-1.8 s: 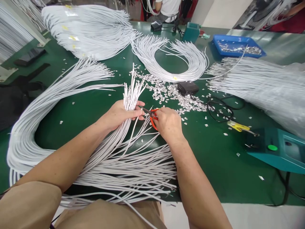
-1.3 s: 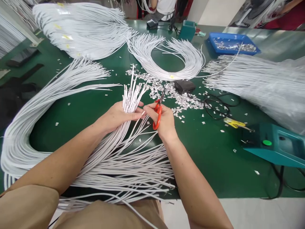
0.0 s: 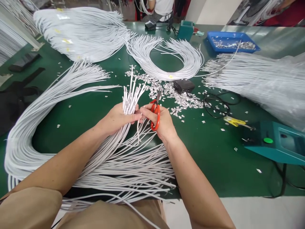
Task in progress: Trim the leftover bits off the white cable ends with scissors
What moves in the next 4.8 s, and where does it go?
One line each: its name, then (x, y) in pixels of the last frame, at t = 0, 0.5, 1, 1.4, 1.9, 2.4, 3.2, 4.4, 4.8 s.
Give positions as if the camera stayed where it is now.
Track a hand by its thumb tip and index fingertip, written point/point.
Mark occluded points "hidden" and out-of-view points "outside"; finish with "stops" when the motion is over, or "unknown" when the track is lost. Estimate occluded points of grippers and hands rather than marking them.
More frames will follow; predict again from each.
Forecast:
red-handled scissors: (156, 110) (148, 115) (148, 116) (148, 116) (156, 110) (156, 111) (149, 115) (149, 115) (155, 110)
left hand: (144, 115)/(138, 112) (142, 112)/(137, 109) (142, 112)/(137, 110) (142, 113)/(135, 110) (143, 115)/(136, 112) (143, 113)/(137, 109) (140, 114)/(140, 104) stops
right hand: (141, 108)/(141, 110) (144, 116)/(150, 121) (147, 116)/(151, 121) (147, 117)/(150, 121) (143, 108)/(143, 110) (142, 109)/(142, 110) (150, 115)/(152, 119) (151, 115)/(152, 119) (142, 109)/(144, 114)

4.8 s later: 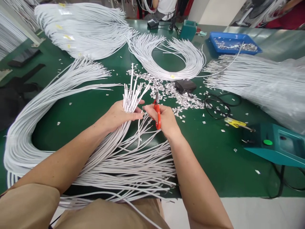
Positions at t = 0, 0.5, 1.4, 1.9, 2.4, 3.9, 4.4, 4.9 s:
red-handled scissors: (157, 110) (161, 110) (150, 116) (149, 116) (160, 109) (155, 113) (149, 115) (158, 111)
left hand: (144, 116)/(142, 104) (143, 116)/(143, 110) (143, 112)/(138, 109) (143, 111)/(137, 108) (145, 115)/(139, 112) (141, 107)/(137, 108) (141, 107)/(133, 107) (146, 115)/(139, 112)
right hand: (144, 108)/(145, 113) (151, 104)/(151, 107) (146, 117)/(153, 122) (147, 116)/(153, 122) (146, 107)/(146, 107) (140, 109)/(141, 115) (136, 115)/(139, 118) (143, 107)/(144, 111)

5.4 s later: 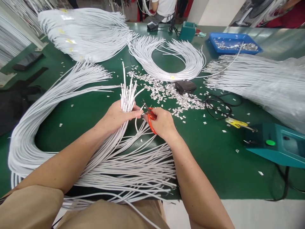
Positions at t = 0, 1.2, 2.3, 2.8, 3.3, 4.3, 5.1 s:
red-handled scissors: (150, 115) (160, 111) (162, 109) (175, 111) (158, 111) (148, 117) (159, 112)
right hand: (146, 116)/(151, 120) (145, 108)/(144, 108) (153, 106)/(152, 108) (163, 100)/(159, 100) (145, 108)/(144, 109) (147, 116)/(151, 122) (146, 108)/(144, 109)

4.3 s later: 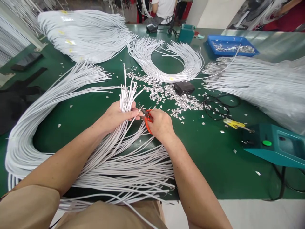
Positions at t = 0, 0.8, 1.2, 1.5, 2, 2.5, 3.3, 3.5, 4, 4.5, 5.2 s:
red-handled scissors: (147, 117) (157, 112) (156, 113) (157, 112) (156, 112) (157, 111) (160, 110) (156, 112) (155, 114) (149, 115) (149, 117)
left hand: (141, 111)/(135, 108) (143, 116)/(137, 112) (143, 117)/(136, 112) (144, 118)/(136, 112) (144, 116)/(136, 112) (144, 115)/(137, 111) (141, 111)/(135, 108) (143, 113)/(136, 109) (140, 120)/(139, 113) (141, 122)/(139, 115) (140, 109)/(133, 108)
right hand: (146, 117)/(150, 123) (144, 109)/(143, 110) (143, 110)/(142, 110) (144, 109)/(142, 110) (144, 109)/(142, 110) (144, 110)/(142, 110) (147, 106)/(148, 108) (144, 107)/(142, 109) (146, 109)/(145, 111) (140, 114)/(142, 116) (136, 116)/(142, 121)

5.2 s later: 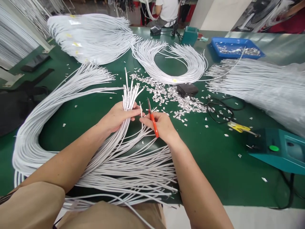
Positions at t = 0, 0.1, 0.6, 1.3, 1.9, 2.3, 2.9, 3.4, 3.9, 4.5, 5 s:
red-handled scissors: (152, 118) (160, 114) (160, 114) (150, 119) (149, 118) (148, 118) (159, 114) stops
left hand: (143, 111)/(136, 110) (144, 112)/(136, 111) (146, 119)/(138, 115) (143, 115)/(140, 111) (143, 114)/(139, 111) (143, 115)/(137, 111) (145, 117)/(140, 114) (145, 117)/(140, 115) (146, 117)/(140, 113) stops
right hand: (140, 117)/(145, 122) (146, 111)/(148, 116) (146, 113)/(147, 117) (146, 120)/(152, 124) (148, 119)/(151, 124) (147, 118)/(150, 124) (146, 111)/(146, 111) (147, 112)/(145, 111) (147, 110)/(146, 111) (148, 111)/(147, 111) (147, 108)/(146, 112)

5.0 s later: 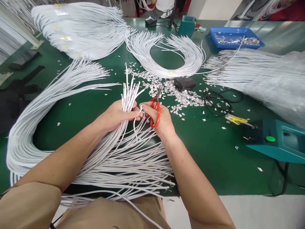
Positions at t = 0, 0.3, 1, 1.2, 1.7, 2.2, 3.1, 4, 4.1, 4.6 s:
red-handled scissors: (155, 107) (154, 110) (151, 111) (166, 106) (145, 115) (151, 111) (143, 116) (152, 110) (152, 111) (156, 108)
left hand: (143, 113)/(135, 110) (142, 113)/(138, 104) (139, 110)/(139, 101) (138, 114)/(140, 103) (138, 117)/(142, 102) (137, 115)/(136, 108) (136, 112)/(132, 109) (138, 114)/(134, 111) (139, 114)/(133, 111) (139, 116)/(133, 113)
right hand: (142, 103)/(142, 107) (142, 105)/(142, 108) (145, 108)/(147, 114) (156, 99)/(156, 105) (135, 112)/(137, 114) (139, 109)/(138, 114) (140, 115)/(144, 122) (140, 109)/(139, 109) (140, 110)/(138, 110) (144, 104)/(144, 107)

